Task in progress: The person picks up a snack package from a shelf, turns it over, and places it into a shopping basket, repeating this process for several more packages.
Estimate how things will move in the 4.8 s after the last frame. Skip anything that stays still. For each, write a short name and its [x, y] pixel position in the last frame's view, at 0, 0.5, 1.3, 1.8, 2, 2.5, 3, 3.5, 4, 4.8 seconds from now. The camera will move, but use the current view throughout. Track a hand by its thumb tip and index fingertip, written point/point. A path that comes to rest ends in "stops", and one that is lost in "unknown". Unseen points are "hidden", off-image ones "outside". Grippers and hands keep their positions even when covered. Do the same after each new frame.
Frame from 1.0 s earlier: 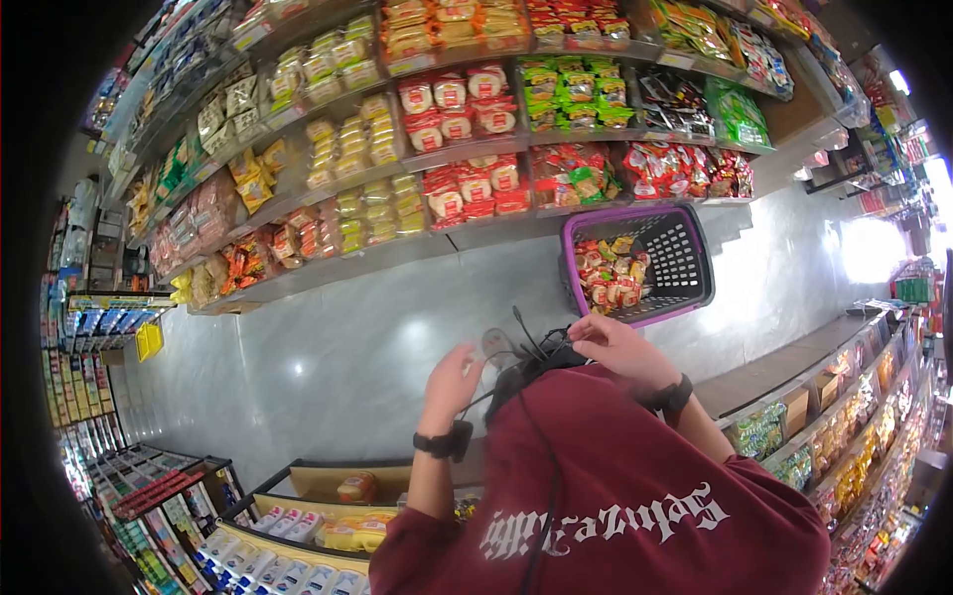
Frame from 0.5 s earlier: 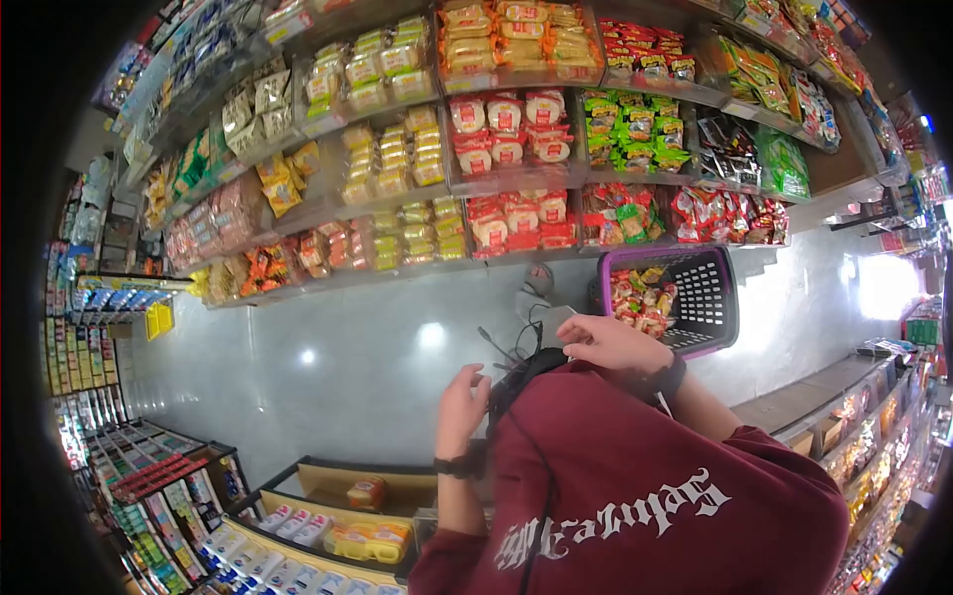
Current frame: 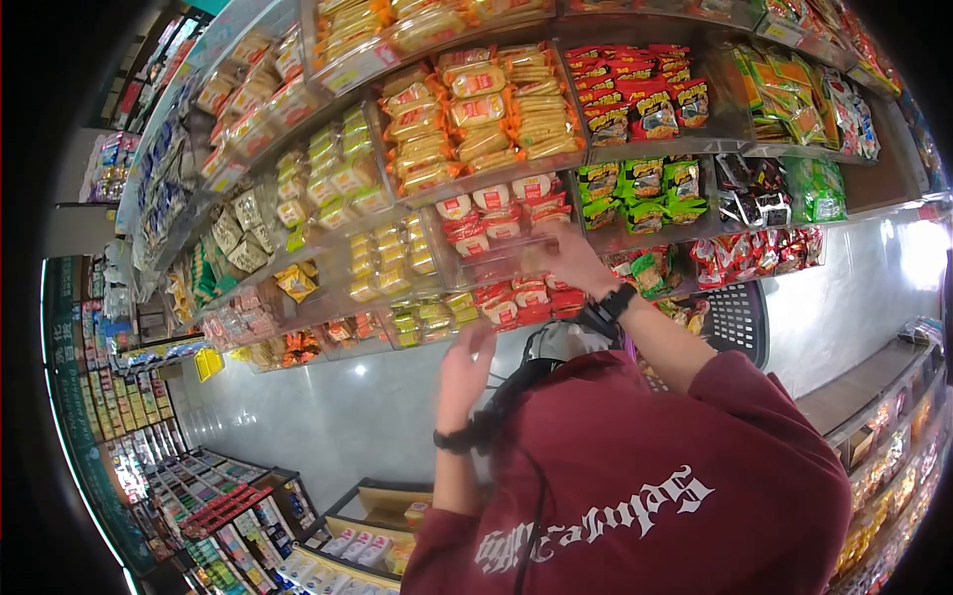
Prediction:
red and white round cracker packet: [548, 219] [529, 198] [493, 304] [490, 451] [513, 479] [580, 477] [717, 445] [682, 342] stops
left hand: [489, 339]/[482, 323] [538, 205]/[520, 179] [492, 326]/[484, 310] [491, 477]/[487, 458] [504, 508]/[502, 493] [580, 507]/[575, 492] [730, 491]/[727, 459] [722, 498]/[722, 472] [613, 504]/[607, 482] [497, 484]/[490, 466]
right hand: [534, 247]/[535, 226] [539, 196]/[552, 181] [506, 323]/[512, 298] [502, 493]/[491, 473] [522, 503]/[516, 483] [611, 510]/[610, 494] [746, 468]/[741, 455] [752, 465]/[746, 452] [657, 463]/[649, 454] [511, 451]/[510, 442]

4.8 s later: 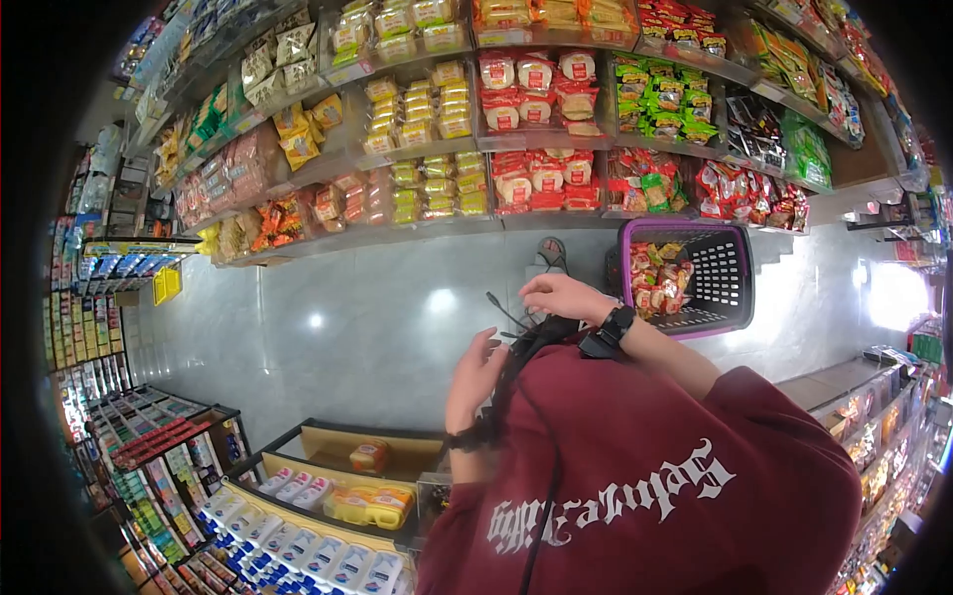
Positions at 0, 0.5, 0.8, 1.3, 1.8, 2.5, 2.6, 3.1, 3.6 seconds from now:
red and white round cracker packet: [582, 128] [582, 128] [582, 128] [571, 129] [569, 138] [570, 117] [574, 111] [581, 98] [582, 97]
left hand: [502, 348]/[493, 330] [492, 226]/[477, 220] [506, 170]/[492, 162] [482, 180]/[474, 170] [395, 280]/[394, 267] [418, 219]/[410, 211] [427, 209]/[418, 203] [461, 195]/[453, 193] [456, 201]/[452, 198]
right hand: [526, 302]/[523, 299] [481, 191]/[477, 194] [530, 121]/[531, 107] [560, 147]/[565, 132] [557, 153]/[569, 144] [561, 142]/[573, 133] [565, 138]/[580, 125] [557, 112]/[567, 99] [603, 245]/[603, 249]

